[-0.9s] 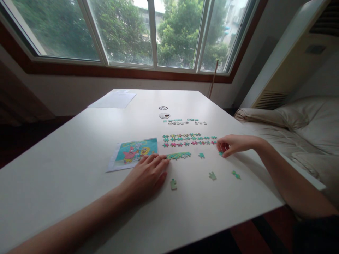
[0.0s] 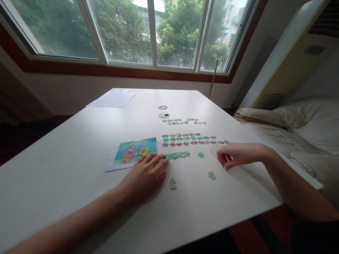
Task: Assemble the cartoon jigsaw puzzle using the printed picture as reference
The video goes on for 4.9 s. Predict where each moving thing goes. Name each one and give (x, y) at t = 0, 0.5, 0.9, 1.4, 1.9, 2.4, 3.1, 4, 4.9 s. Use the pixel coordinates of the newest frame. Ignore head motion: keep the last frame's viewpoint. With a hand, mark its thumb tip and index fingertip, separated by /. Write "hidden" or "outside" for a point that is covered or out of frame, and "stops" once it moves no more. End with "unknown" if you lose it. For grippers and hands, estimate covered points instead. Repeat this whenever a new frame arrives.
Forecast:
green puzzle edge piece: (226, 167) (226, 166) (193, 152) (191, 153) stops
teal puzzle edge piece: hidden hidden hidden hidden hidden (219, 152) (195, 147) (191, 150) (191, 150)
right hand: (229, 170)/(227, 166) (230, 171)/(228, 166) (193, 152)/(194, 149) (191, 152)/(190, 152) (191, 152)/(190, 153) (222, 157)/(219, 152) (195, 147)/(196, 146) (197, 136)/(198, 137) (187, 119)/(187, 117)

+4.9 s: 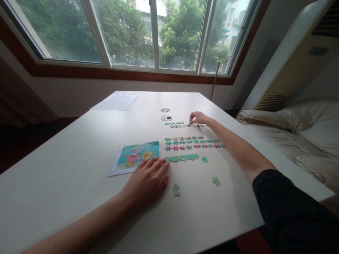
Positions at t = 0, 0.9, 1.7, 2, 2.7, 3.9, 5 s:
teal puzzle edge piece: (191, 122) (211, 156) (209, 157) (210, 158) (199, 156) stops
left hand: (165, 175)/(169, 165) (174, 172)/(179, 164) (193, 166)/(195, 161) stops
right hand: (190, 123)/(190, 121) (213, 155)/(207, 152) (208, 160)/(211, 157) (209, 157)/(209, 155) (198, 156)/(199, 155) (207, 163)/(207, 158) (203, 157)/(202, 158)

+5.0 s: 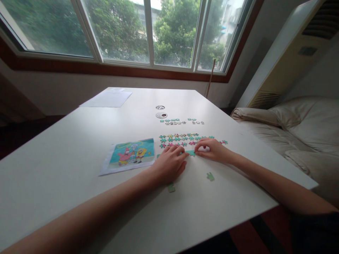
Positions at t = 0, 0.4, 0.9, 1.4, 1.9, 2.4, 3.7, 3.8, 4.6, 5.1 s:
joined strip of green puzzle pieces: (190, 153) (190, 153) (178, 154) (179, 153) (183, 152) stops
teal puzzle piece: (177, 119) (177, 119) (177, 119) (177, 119) (177, 119) (177, 119) (177, 119) (177, 119) (198, 132) (211, 152)
left hand: (185, 162)/(189, 157) (185, 161)/(189, 156) (153, 155)/(159, 157) (156, 163)/(164, 160) (158, 173)/(165, 166) (163, 198)/(176, 190) (154, 184)/(161, 184) (153, 184)/(161, 183) (148, 176)/(154, 177) (151, 129)/(152, 131)
right hand: (197, 153)/(196, 154) (197, 153)/(196, 154) (201, 150)/(198, 149) (201, 153)/(198, 150) (205, 158)/(204, 156) (216, 182)/(214, 176) (181, 117)/(179, 117) (178, 117)/(177, 116) (198, 136)/(198, 135) (209, 150)/(214, 150)

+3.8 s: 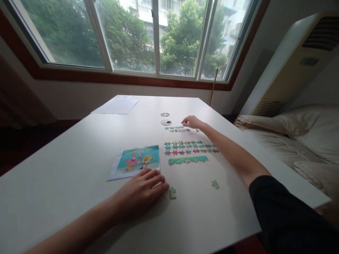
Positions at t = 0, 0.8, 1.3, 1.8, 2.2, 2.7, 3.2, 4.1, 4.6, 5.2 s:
teal puzzle piece: (182, 126) (202, 141) (215, 161) stops
teal puzzle piece: (166, 128) (166, 128) (166, 128) (166, 128) (166, 128) (167, 128) (196, 157) (225, 160) (224, 160) (222, 159)
left hand: (162, 190)/(169, 190) (157, 183)/(162, 184) (159, 138)/(160, 139) (167, 128)/(166, 125) (169, 128)/(168, 125) (170, 127)/(169, 126) (196, 156)/(194, 154) (167, 129)/(170, 130) (167, 126)/(166, 124) (172, 125)/(171, 123)
right hand: (184, 126)/(182, 125) (203, 146)/(203, 144) (214, 159)/(218, 159) (216, 159)/(215, 164) (217, 163)/(215, 161) (214, 153)/(215, 154) (200, 159)/(199, 155) (227, 160)/(225, 160) (227, 161)/(226, 159) (223, 157)/(223, 157)

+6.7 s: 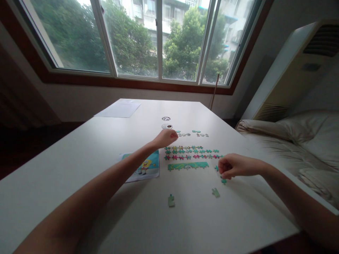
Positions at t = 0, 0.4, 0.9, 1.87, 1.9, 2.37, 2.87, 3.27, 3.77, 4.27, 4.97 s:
teal puzzle piece: (179, 131) (179, 131) (176, 131) (197, 158) (197, 158) (202, 156) (230, 176) (229, 179) stops
teal puzzle piece: (194, 131) (194, 131) (194, 131) (194, 131) (194, 131) (194, 131) (194, 131) (194, 131) (200, 135) (209, 140) (204, 160)
left hand: (177, 139)/(177, 139) (177, 130)/(175, 128) (178, 129)/(176, 127) (198, 157)/(193, 158) (199, 157)/(194, 159) (184, 142)/(184, 144) (190, 131)/(189, 129) (195, 131)/(194, 128) unknown
right hand: (224, 178)/(225, 178) (219, 175)/(223, 175) (213, 162)/(219, 164) (197, 163)/(198, 164) (197, 163)/(198, 164) (204, 163)/(206, 165) (235, 177)/(236, 178) (231, 175)/(235, 177) (227, 167)/(231, 170) (213, 148)/(212, 150) (207, 162)/(208, 163)

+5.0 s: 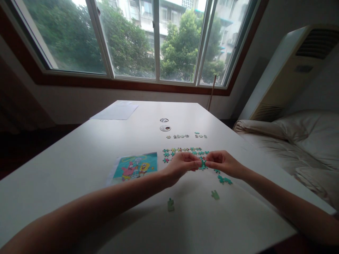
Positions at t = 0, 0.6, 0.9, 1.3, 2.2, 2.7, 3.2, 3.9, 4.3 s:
teal puzzle piece: (203, 163) (231, 175) stops
teal puzzle piece: (197, 133) (197, 133) (197, 133) (197, 133) (209, 155) (208, 180) stops
light green puzzle corner piece: (171, 205) (171, 205) (171, 205) (171, 205) (171, 205) (171, 205) (171, 205) (181, 203) (181, 203)
left hand: (204, 163)/(199, 164) (167, 167)/(168, 171) (160, 174)/(162, 177) (162, 176)/(163, 179) (163, 178)/(163, 183) (164, 187)/(165, 189) (167, 219)/(174, 218) (177, 227)/(187, 213) (177, 228)/(188, 214)
right hand: (206, 165)/(208, 166) (234, 176)/(237, 177) (223, 159)/(225, 160) (201, 132)/(199, 132) (211, 158)/(210, 156) (211, 179)/(211, 178) (229, 167)/(228, 167) (237, 185)/(238, 180) (237, 184)/(235, 178)

